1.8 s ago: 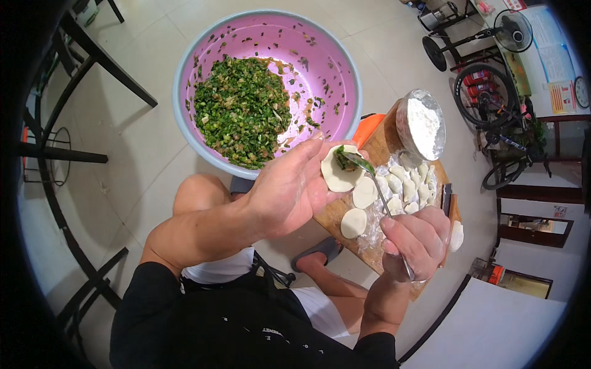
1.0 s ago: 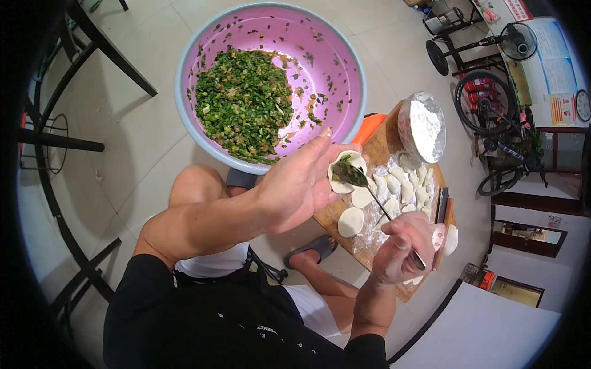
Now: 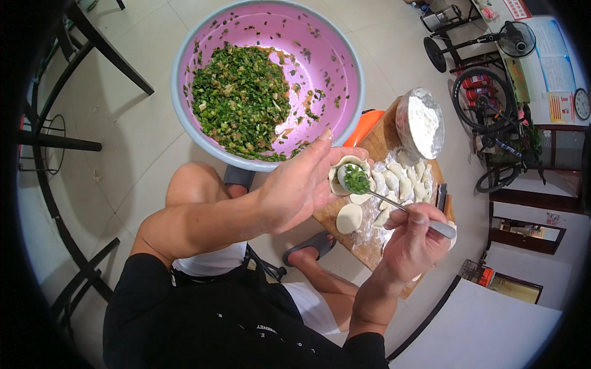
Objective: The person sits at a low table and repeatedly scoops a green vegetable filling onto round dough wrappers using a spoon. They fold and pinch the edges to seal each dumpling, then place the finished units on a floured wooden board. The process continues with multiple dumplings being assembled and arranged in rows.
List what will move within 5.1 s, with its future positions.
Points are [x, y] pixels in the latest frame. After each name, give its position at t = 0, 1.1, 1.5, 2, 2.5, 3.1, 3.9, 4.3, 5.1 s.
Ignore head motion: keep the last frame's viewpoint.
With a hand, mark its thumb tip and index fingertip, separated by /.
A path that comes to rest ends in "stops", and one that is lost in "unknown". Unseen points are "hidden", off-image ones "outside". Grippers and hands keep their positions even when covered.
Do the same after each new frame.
metal spoon: [388, 200] [335, 113] [340, 113] [333, 108] [315, 112] [309, 78] [331, 102] [344, 98] [358, 114]
dumpling wrapper with green filling: [349, 176] [302, 207] [314, 194] [309, 204] [305, 200] [304, 199] [304, 201] [306, 191] [315, 202]
left hand: [323, 130]/[369, 155] [302, 205]/[322, 199] [316, 172]/[336, 179] [313, 190]/[327, 191] [310, 191]/[324, 192] [309, 195]/[323, 191] [305, 194]/[323, 191] [284, 156]/[323, 173] [288, 160]/[332, 182]
right hand: [419, 212]/[415, 209] [336, 138]/[339, 129] [371, 125]/[359, 120] [340, 118]/[343, 115] [324, 110]/[323, 106] [319, 84]/[318, 79] [353, 76]/[342, 92] [378, 77]/[363, 90] [380, 120]/[371, 120]

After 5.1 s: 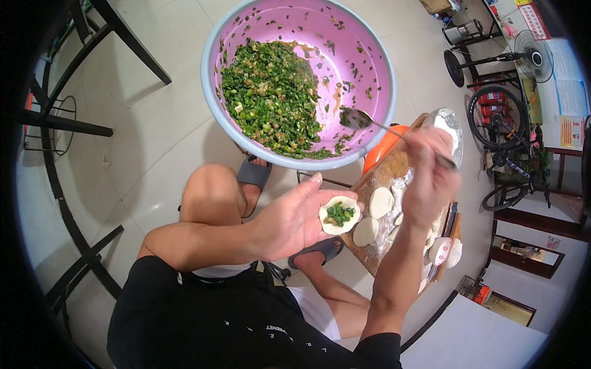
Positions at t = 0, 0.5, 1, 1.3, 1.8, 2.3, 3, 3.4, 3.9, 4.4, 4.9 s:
metal spoon: [392, 132] [330, 44] [345, 91] [342, 105] [361, 104] [405, 169] [394, 133] [338, 118] [406, 200] [382, 217] [389, 222]
dumpling wrapper with green filling: [339, 215] [331, 208] [329, 207] [330, 206] [331, 204] [333, 194] [334, 195] [329, 198] [333, 196] [335, 201] [333, 204]
left hand: [317, 171]/[356, 196] [315, 176]/[347, 192] [314, 178]/[346, 192] [315, 175]/[348, 192] [313, 172]/[349, 188] [307, 154]/[354, 167] [304, 157]/[350, 174] [312, 171]/[345, 178] [312, 163]/[352, 172] [308, 163]/[354, 177] [309, 162]/[355, 183]
right hand: [413, 140]/[404, 139] [337, 52]/[336, 42] [355, 78]/[352, 86] [348, 94]/[347, 108] [383, 85]/[371, 96] [450, 163]/[431, 162] [407, 148]/[401, 138] [341, 141]/[340, 121] [459, 206]/[439, 200] [411, 220]/[418, 205] [427, 227]/[419, 221]

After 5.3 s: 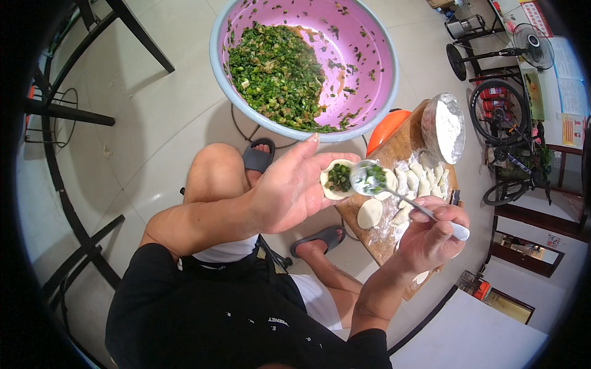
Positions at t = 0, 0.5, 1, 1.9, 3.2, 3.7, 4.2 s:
metal spoon: [404, 199] [393, 208] [392, 208] [371, 201] [351, 127] stops
dumpling wrapper with green filling: [339, 179] [343, 178] [339, 171] [340, 173] [371, 219] [400, 248] [386, 259]
left hand: [315, 133]/[363, 160] [310, 129]/[365, 154] [303, 130]/[361, 148] [302, 128]/[360, 152] [349, 187]/[390, 193] [394, 238]/[413, 228] [387, 273]/[403, 251]
right hand: [450, 228]/[439, 210] [432, 225]/[427, 218] [428, 236]/[421, 228] [379, 247]/[404, 229] [369, 249]/[376, 245] [387, 277]/[389, 267] [389, 262]/[403, 263]

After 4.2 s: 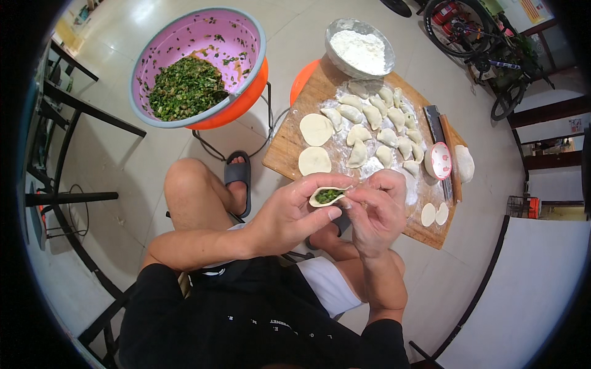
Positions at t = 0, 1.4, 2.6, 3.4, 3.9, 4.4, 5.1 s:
dumpling wrapper with green filling: [328, 196] [337, 181] [350, 174] [342, 178] [341, 184] [340, 186] [340, 191]
left hand: [335, 212]/[347, 181] [340, 182]/[349, 169] [353, 170]/[361, 162] [348, 188]/[357, 169] [346, 196]/[357, 167] [343, 201]/[357, 160] [343, 208]/[363, 152]
right hand: [341, 201]/[350, 193] [344, 206]/[368, 186] [358, 188]/[367, 178] [358, 187]/[362, 180] [358, 192]/[366, 180] [353, 193]/[358, 181] [351, 197]/[354, 185]

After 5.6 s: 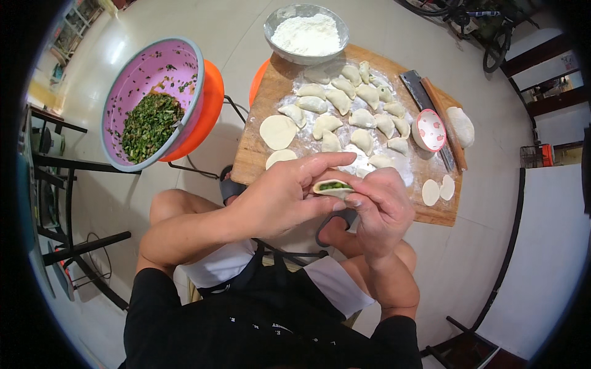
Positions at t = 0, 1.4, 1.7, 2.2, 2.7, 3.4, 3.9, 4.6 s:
dumpling wrapper with green filling: [333, 188] [329, 186] [320, 186] [284, 156] [223, 133] [158, 95] [144, 95] [131, 86]
left hand: [333, 208]/[347, 154] [331, 206]/[344, 165] [327, 204]/[340, 177] [292, 173]/[300, 125] [236, 148]/[228, 84] [161, 101]/[152, 66] [156, 104]/[136, 75] [125, 85]/[133, 74]
right hand: [345, 196]/[353, 184] [345, 205]/[350, 189] [331, 207]/[333, 184] [291, 170]/[295, 140] [224, 139]/[222, 113] [154, 89]/[157, 84] [134, 98]/[142, 88] [138, 88]/[140, 78]

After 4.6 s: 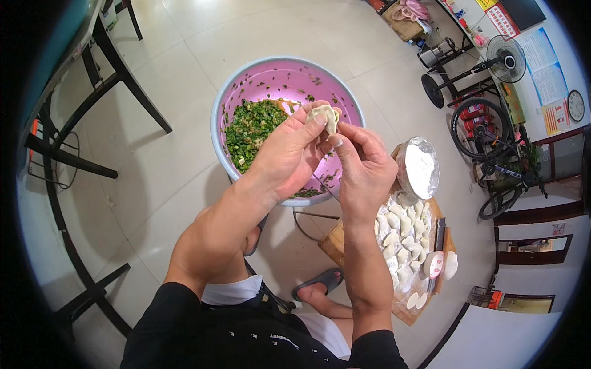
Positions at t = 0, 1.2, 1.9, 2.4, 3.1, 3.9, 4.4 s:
dumpling wrapper with green filling: [323, 120] [337, 139] [349, 145] [350, 169] [342, 170] [345, 161] [420, 179]
left hand: [321, 114]/[328, 107] [345, 144]/[350, 116] [339, 135]/[359, 129] [350, 186]/[376, 147] [342, 183]/[358, 112] [348, 168]/[357, 140] [427, 191]/[429, 168]
right hand: [336, 137]/[340, 127] [353, 142]/[359, 125] [361, 149]/[365, 136] [360, 187]/[380, 169] [351, 174]/[351, 159] [422, 154]/[420, 151] [432, 176]/[431, 175]

